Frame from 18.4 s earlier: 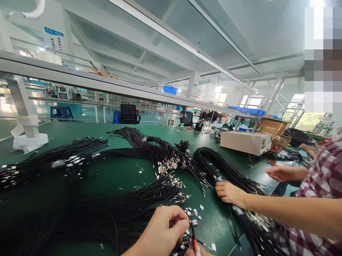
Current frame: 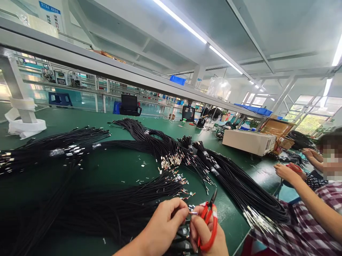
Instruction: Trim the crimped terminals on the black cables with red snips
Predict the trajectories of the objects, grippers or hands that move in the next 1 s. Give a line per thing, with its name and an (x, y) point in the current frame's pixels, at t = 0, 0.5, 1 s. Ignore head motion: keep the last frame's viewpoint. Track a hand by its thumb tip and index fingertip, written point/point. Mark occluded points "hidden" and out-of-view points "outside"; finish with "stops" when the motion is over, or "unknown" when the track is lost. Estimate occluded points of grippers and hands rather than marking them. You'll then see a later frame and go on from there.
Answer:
right hand: (192, 209)/(191, 215) (200, 212)/(193, 211) (193, 211)/(194, 215)

